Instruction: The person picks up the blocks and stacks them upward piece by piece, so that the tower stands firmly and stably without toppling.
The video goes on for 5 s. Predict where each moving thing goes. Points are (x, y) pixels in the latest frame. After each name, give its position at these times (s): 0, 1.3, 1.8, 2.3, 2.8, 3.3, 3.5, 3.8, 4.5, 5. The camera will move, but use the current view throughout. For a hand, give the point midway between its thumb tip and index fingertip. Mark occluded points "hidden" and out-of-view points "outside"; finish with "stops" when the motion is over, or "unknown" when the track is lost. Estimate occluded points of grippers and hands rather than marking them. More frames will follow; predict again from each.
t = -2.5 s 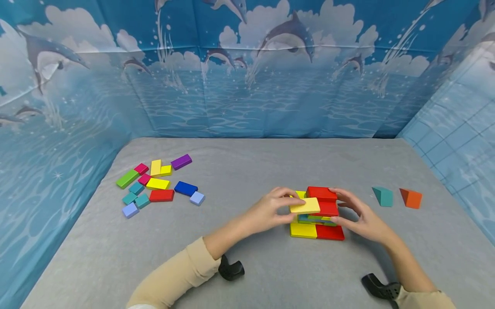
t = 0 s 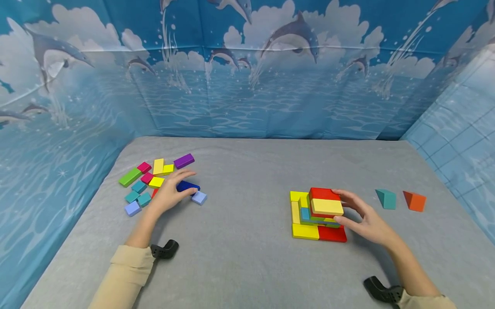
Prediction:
dark blue rectangular block: (188, 186) (250, 176) (311, 187) (326, 191) stops
red rectangular block: (155, 193) (155, 193) (155, 193) (155, 193) (155, 193) (155, 193) (155, 193) (155, 193) (167, 194) (224, 180)
left hand: (205, 182) (253, 177) (315, 188) (330, 192) (332, 192) (270, 179) (234, 177) (184, 186) (171, 194) (224, 182)

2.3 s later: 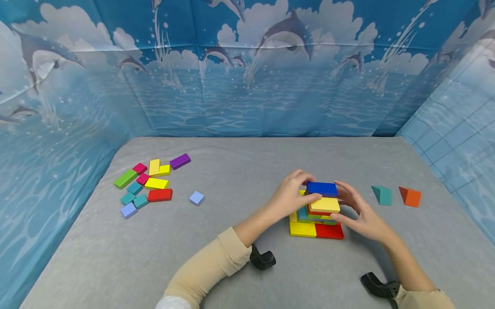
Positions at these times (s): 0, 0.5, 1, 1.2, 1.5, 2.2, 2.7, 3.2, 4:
red rectangular block: (160, 195) (160, 195) (160, 195) (160, 195) (160, 195) (162, 195) (217, 180) (296, 200) (323, 203)
left hand: (326, 189) (328, 189) (266, 178) (230, 177) (180, 186) (167, 195) (220, 181) (298, 201) (327, 205)

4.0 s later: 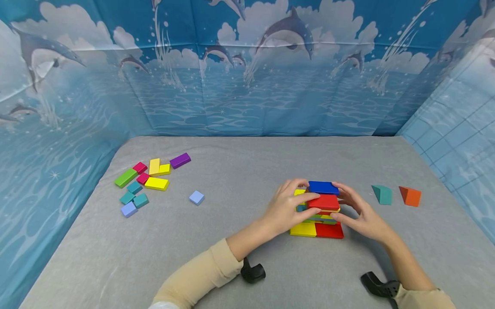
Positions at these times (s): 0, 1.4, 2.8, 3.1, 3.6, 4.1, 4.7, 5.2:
purple rectangular block: (180, 160) (180, 160) (181, 160) (200, 152) (280, 168) (322, 182) stops
left hand: (327, 204) (324, 200) (186, 161) (205, 155) (282, 169) (325, 183) (329, 186) (259, 166)

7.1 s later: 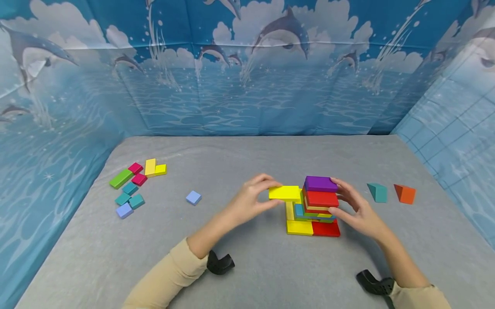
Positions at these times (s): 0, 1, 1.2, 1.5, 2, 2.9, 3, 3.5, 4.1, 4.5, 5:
bright yellow rectangular block: (285, 193) (323, 197) stops
light blue square block: (193, 197) (193, 197) (193, 197) (193, 197) (193, 197) (193, 197) (193, 197) (202, 194) (278, 176) (315, 179) (317, 180)
left hand: (288, 194) (328, 199) (329, 199) (330, 199) (329, 198) (207, 197) (204, 198) (211, 193) (286, 179) (324, 180) (326, 181)

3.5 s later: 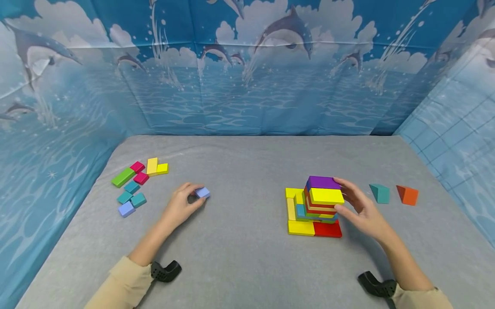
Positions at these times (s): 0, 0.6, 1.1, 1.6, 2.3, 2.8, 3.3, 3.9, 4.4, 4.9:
light blue square block: (203, 193) (280, 176) (317, 180) stops
light blue square block: (126, 209) (126, 209) (126, 209) (126, 209) (126, 209) (126, 209) (126, 209) (126, 205) (208, 178) (299, 166)
left hand: (212, 193) (288, 179) (326, 180) (328, 182) (240, 176) (160, 196) (143, 205) (139, 204) (217, 180) (309, 169)

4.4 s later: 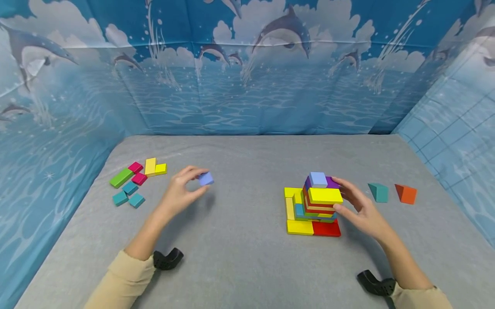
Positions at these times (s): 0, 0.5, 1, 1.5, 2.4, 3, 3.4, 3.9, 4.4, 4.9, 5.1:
light blue square block: (206, 179) (297, 166) (334, 172) (334, 178) stops
teal square block: (136, 201) (136, 201) (136, 201) (136, 201) (136, 201) (136, 201) (136, 200) (136, 199) (137, 199) (214, 179) (257, 182)
left hand: (216, 180) (307, 169) (344, 174) (344, 179) (338, 179) (219, 167) (164, 184) (144, 201) (146, 199) (222, 180) (264, 183)

